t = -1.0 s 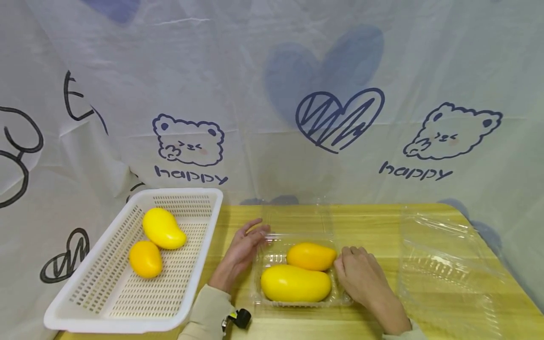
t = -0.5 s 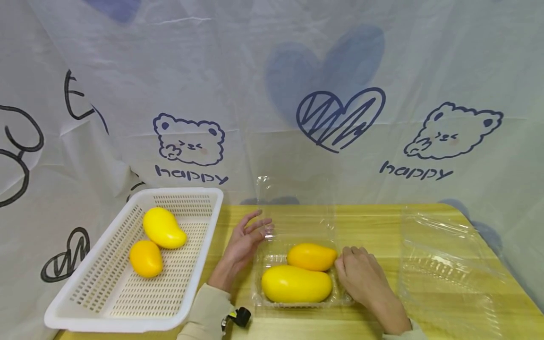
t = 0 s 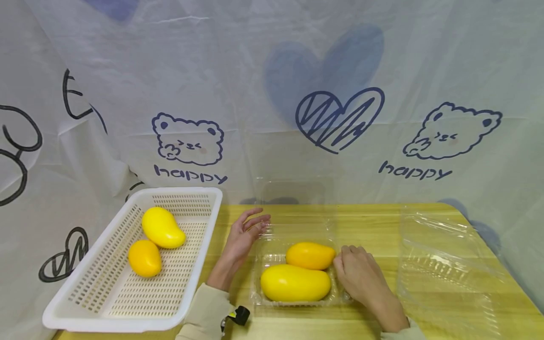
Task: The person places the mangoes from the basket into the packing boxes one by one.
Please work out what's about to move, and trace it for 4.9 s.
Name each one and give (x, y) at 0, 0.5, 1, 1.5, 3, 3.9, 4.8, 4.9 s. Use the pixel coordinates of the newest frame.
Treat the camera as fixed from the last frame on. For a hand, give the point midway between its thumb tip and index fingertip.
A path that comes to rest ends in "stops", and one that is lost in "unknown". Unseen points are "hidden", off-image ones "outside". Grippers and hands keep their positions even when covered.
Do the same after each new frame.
clear plastic clamshell box with two mangoes: (298, 251) (298, 248) (296, 245) (297, 241) (297, 234) stops
left hand: (261, 215) (261, 211) (258, 210) (260, 209) (265, 228) (266, 234) (314, 264) (319, 267)
right hand: (336, 256) (335, 252) (332, 246) (331, 237) (330, 225) (331, 237) stops

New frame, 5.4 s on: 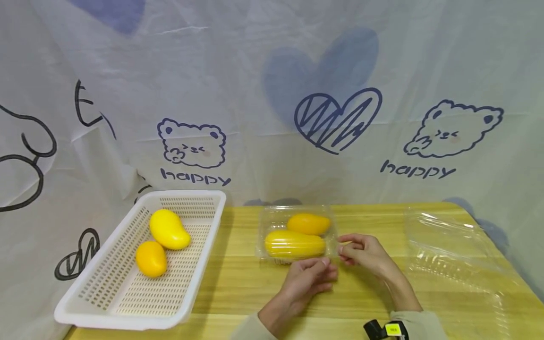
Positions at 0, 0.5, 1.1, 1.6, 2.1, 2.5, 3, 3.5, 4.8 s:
left hand: (327, 256) (328, 251) (330, 249) (330, 249) (330, 249) (323, 252) (326, 257) (304, 244) (257, 234)

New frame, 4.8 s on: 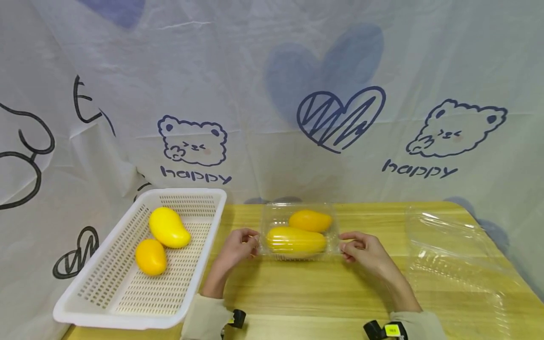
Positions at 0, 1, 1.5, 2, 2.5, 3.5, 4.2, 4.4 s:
right hand: (335, 237) (294, 261) (271, 258) (266, 246) (265, 242) (288, 254) (347, 242) (380, 245)

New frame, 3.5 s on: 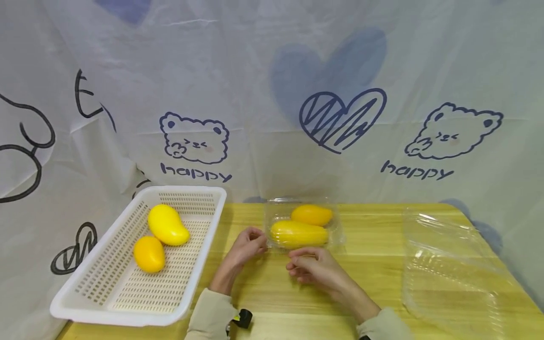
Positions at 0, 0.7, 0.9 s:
right hand: (288, 253) (347, 240) (379, 244)

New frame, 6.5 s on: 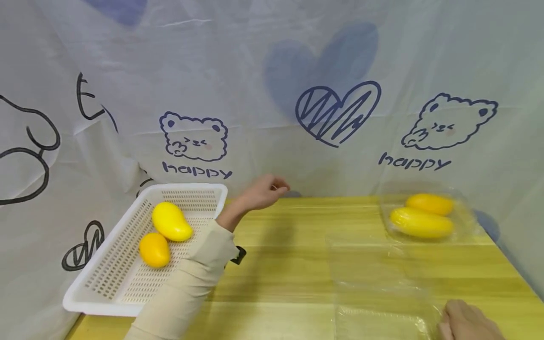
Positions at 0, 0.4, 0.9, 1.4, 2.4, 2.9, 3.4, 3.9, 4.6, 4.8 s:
clear plastic clamshell box: hidden (355, 287) (335, 277) (322, 261) (308, 247) stops
large yellow mango: (171, 222) (171, 222) (171, 222) (171, 222) (175, 223) (175, 225) (175, 224) (167, 213) (174, 196) (180, 194)
left hand: (286, 187) (241, 178) (197, 184) (178, 197) (182, 208) (184, 210) (186, 209) (182, 198) (186, 181) (190, 179)

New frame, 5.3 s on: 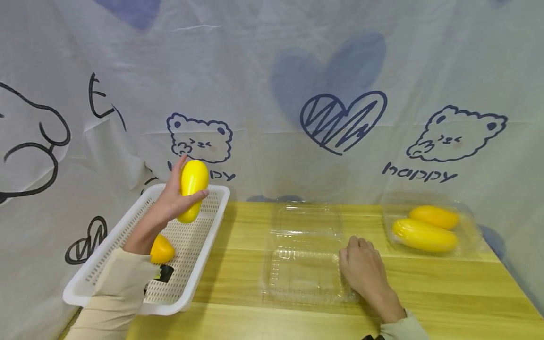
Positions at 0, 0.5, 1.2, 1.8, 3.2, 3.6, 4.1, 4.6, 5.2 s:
large yellow mango: (193, 191) (215, 196) (238, 200) (251, 212) (285, 233) (296, 248) (303, 264) (308, 272) (311, 275)
left hand: (199, 174) (220, 180) (240, 186) (252, 198) (285, 216) (295, 230) (303, 245) (308, 255) (308, 255)

